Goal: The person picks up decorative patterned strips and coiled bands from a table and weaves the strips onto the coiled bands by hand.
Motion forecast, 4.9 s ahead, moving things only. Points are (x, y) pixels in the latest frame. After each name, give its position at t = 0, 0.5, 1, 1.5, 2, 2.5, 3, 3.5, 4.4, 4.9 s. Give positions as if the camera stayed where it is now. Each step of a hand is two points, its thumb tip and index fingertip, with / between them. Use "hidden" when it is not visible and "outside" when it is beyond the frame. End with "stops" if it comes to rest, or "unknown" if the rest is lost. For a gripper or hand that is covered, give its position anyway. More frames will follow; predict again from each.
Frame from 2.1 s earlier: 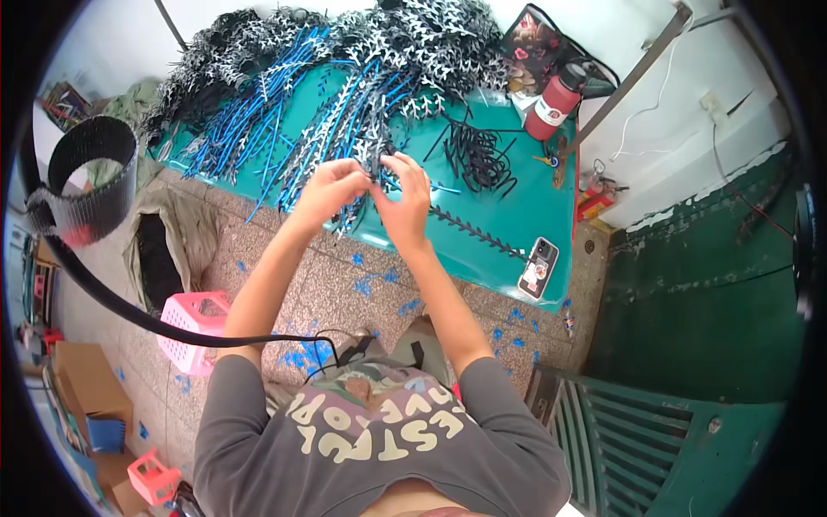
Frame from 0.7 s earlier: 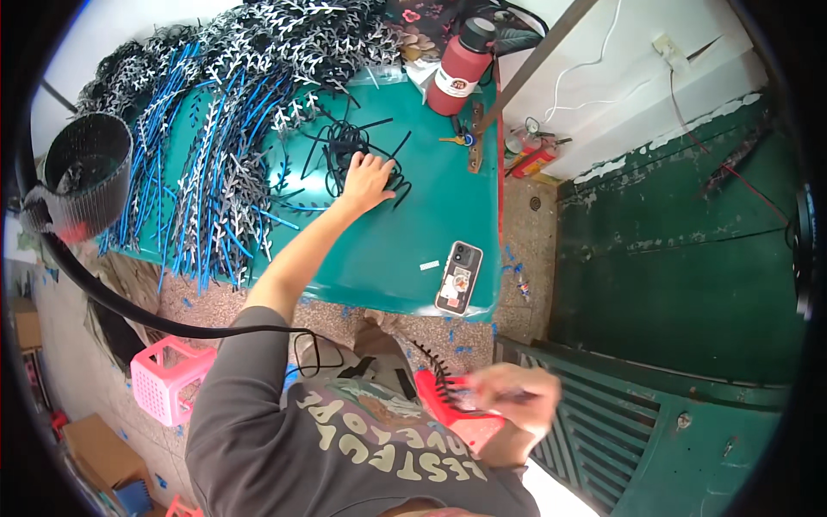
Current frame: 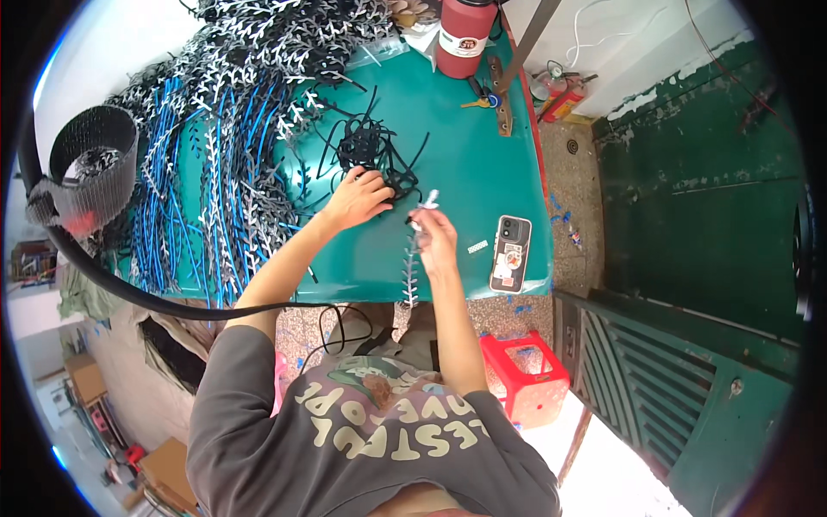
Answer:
silver and black leaf-patterned strip: (412, 258) (447, 309) (433, 321) (376, 364) (317, 404) (264, 436) (283, 434) (231, 460) (228, 484) (222, 479)
black coiled band: (403, 200) (471, 294) (428, 309) (316, 298) (314, 411) (265, 438) (222, 434) (209, 445) (196, 463) (188, 461)
pile of black coiled bands: (367, 150) (346, 109) (342, 122) stops
left hand: (387, 204)/(388, 192) (368, 152)/(362, 145) (421, 305)/(430, 294) (309, 299)/(314, 286) (292, 382)/(300, 368) (256, 419)/(255, 406) (188, 423)/(192, 420) (217, 454)/(218, 447) (227, 484)/(220, 481) (215, 477)/(212, 472)
right hand: (426, 215)/(424, 212) (483, 316)/(485, 316) (448, 329)/(453, 327) (403, 450)/(404, 448) (339, 449)/(331, 452) (275, 442)/(267, 440) (273, 422)/(269, 418) (236, 462)/(228, 462) (236, 482)/(226, 488) (235, 481)/(215, 482)

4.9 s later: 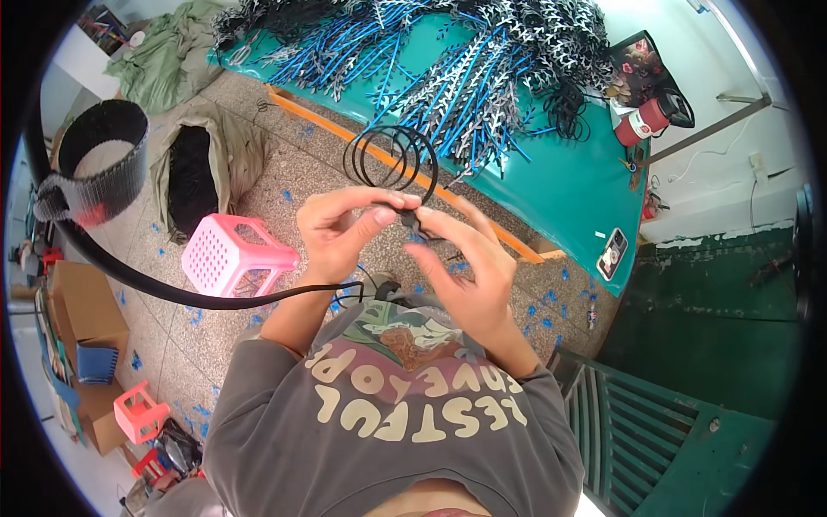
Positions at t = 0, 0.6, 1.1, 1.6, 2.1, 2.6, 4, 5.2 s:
silver and black leaf-patterned strip: (413, 225) (402, 216) (408, 178) (421, 180) (428, 172) (423, 160) (403, 190) (410, 201)
black coiled band: (390, 160) (346, 110) (355, 133) (363, 129) (365, 132) (379, 151) (383, 213) (380, 224)
left hand: (394, 217)/(400, 206) (342, 105)/(345, 107) (339, 98)/(349, 98) (325, 99)/(344, 95) (313, 107)/(334, 103) (304, 118)/(331, 117) (374, 190)/(374, 178) (359, 199)/(356, 196)
right hand: (414, 248)/(430, 210) (402, 200)/(396, 202) (420, 184)/(414, 189) (432, 181)/(437, 178) (450, 172)/(457, 167) (448, 163)/(456, 154) (428, 177)/(425, 156) (436, 201)/(436, 200)

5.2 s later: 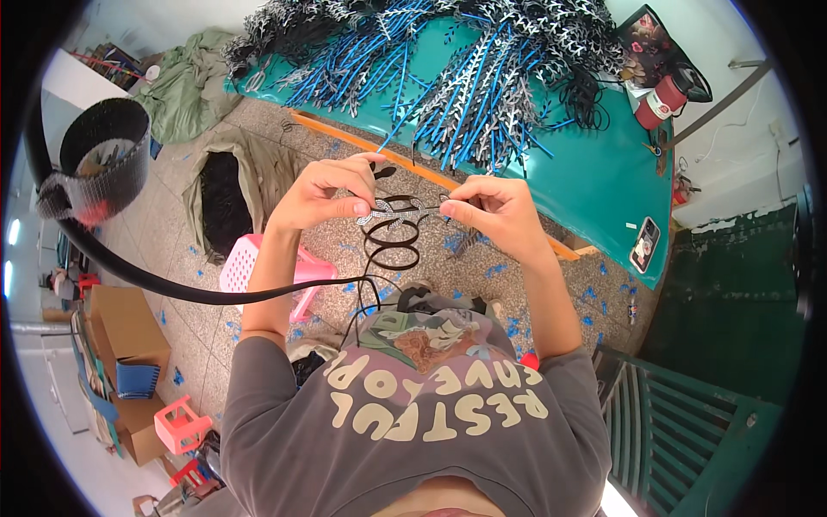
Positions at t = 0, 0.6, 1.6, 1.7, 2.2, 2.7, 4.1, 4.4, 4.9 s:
silver and black leaf-patterned strip: (420, 211) (421, 185) (441, 208) (442, 206) (429, 215) (430, 225) (424, 214) (415, 214) (408, 218)
black coiled band: (392, 235) (405, 217) (419, 217) (414, 220) (406, 232) (422, 244) (425, 239) (417, 240) (423, 256)
left hand: (369, 213)/(367, 211) (379, 174)/(383, 178) (396, 208)/(394, 199) (388, 210)/(384, 201) (372, 231)/(367, 221) (377, 248)/(378, 232) (385, 221)/(389, 211) (381, 228)/(381, 222) (379, 244)/(377, 233)
right hand: (446, 208)/(447, 206) (438, 190)/(433, 175) (466, 206)/(461, 211) (483, 209)/(484, 208) (474, 211)/(481, 206) (448, 210)/(453, 204) (481, 221)/(493, 215) (479, 215)/(490, 212) (460, 214)/(466, 212)

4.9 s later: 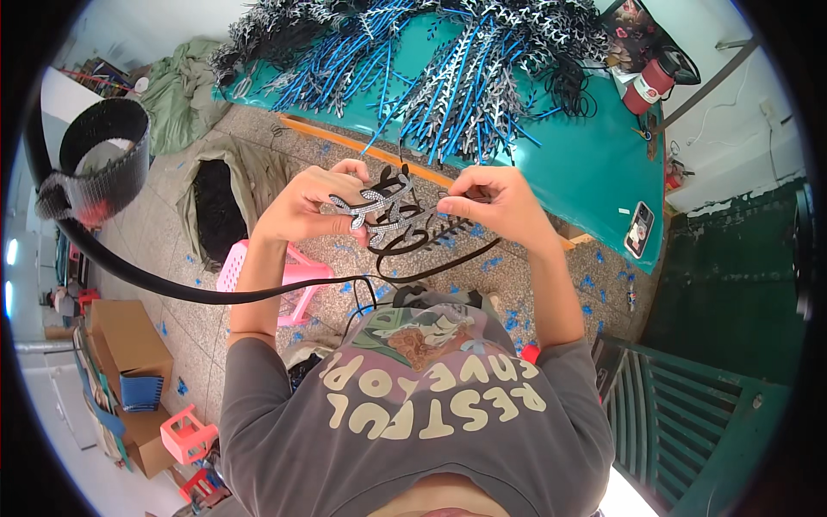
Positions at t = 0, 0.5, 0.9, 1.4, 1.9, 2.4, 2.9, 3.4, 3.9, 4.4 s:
silver and black leaf-patterned strip: (390, 211) (395, 207) (396, 201) (414, 194) (407, 199) (387, 212) (384, 219) (399, 192) (394, 189) (393, 199)
black coiled band: (407, 248) (399, 246) (419, 248) (426, 226) (421, 219) (404, 228) (410, 240) (402, 211) (408, 203) (414, 216)
left hand: (362, 238)/(360, 227) (371, 231)/(369, 222) (368, 232)/(381, 210) (405, 220)/(412, 206) (385, 236)/(382, 222) (362, 255)/(348, 240) (345, 270)/(344, 252) (372, 238)/(379, 219) (386, 221)/(381, 216) (386, 237)/(367, 229)
right hand: (443, 204)/(449, 202) (418, 211)/(407, 197) (433, 214)/(426, 205) (427, 203)/(438, 187) (467, 170)/(459, 179) (460, 163)/(460, 154) (422, 181)/(418, 170) (423, 173)/(428, 164) (464, 154)/(449, 142) (445, 155)/(444, 144)

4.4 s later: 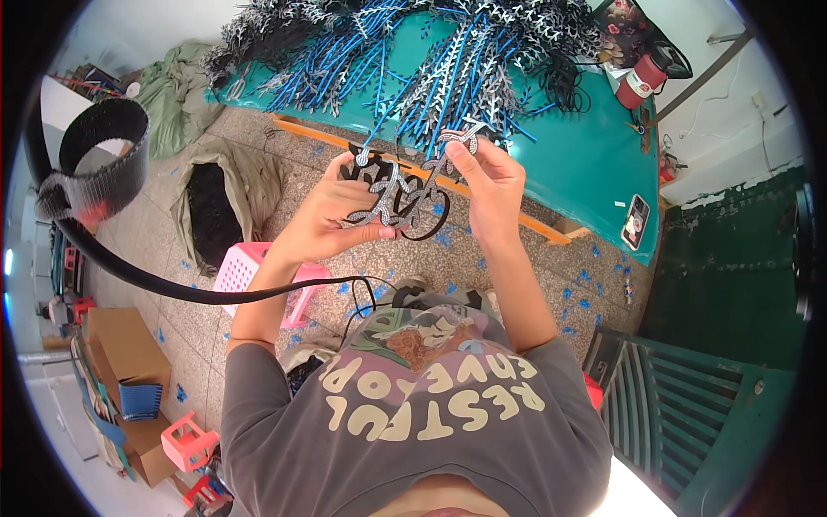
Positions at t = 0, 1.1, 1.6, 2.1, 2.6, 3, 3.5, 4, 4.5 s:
silver and black leaf-patterned strip: (398, 194) (394, 178) (400, 186) (401, 198) (403, 207) (387, 199) (376, 213) (383, 237) (392, 203)
black coiled band: (419, 211) (407, 188) (416, 195) (421, 202) (418, 210) (413, 212) (406, 248) (403, 257) (406, 215)
left hand: (391, 233)/(372, 225) (404, 216)/(390, 162) (393, 209)/(391, 185) (399, 237)/(387, 220) (377, 242)/(376, 239) (381, 239)/(380, 223) (362, 251)/(376, 227) (306, 248)/(366, 247) (402, 241)/(400, 207)
right hand: (449, 149)/(448, 139) (416, 173)/(422, 155) (498, 140)/(489, 134) (478, 135)/(484, 131) (434, 149)/(447, 143) (424, 159)/(438, 153) (437, 214)/(418, 206) (430, 253)/(423, 241) (449, 181)/(440, 203)

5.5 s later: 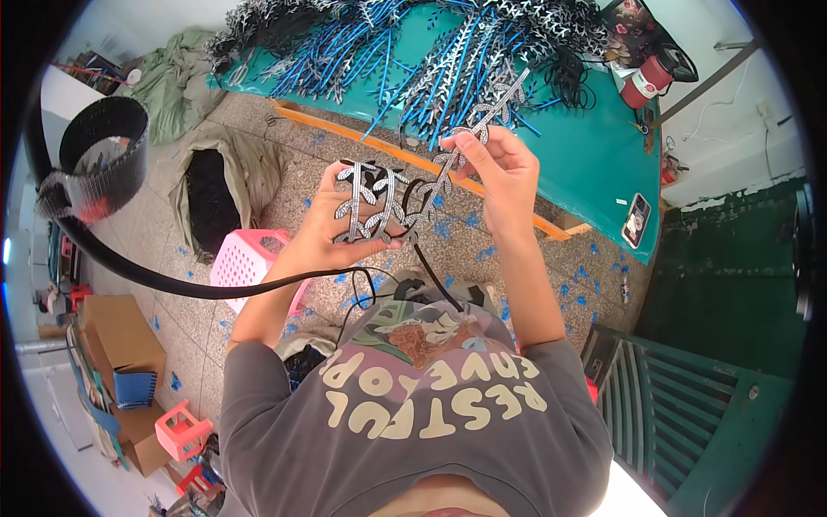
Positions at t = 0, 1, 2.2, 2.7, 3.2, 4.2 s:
silver and black leaf-patterned strip: (390, 204) (392, 217) (397, 163) (397, 168) (393, 177) (392, 155)
black coiled band: (411, 202) (407, 227) (397, 169) (397, 172) (396, 178) (389, 156)
left hand: (390, 248)/(387, 224) (372, 260)/(379, 248) (412, 210)/(401, 189) (409, 215)/(399, 202) (399, 223)/(389, 209) (409, 189)/(410, 165)
right hand: (464, 138)/(461, 138) (429, 164)/(425, 166) (473, 138)/(469, 120) (470, 119)/(462, 119) (454, 129)/(453, 128) (421, 159)/(435, 146)

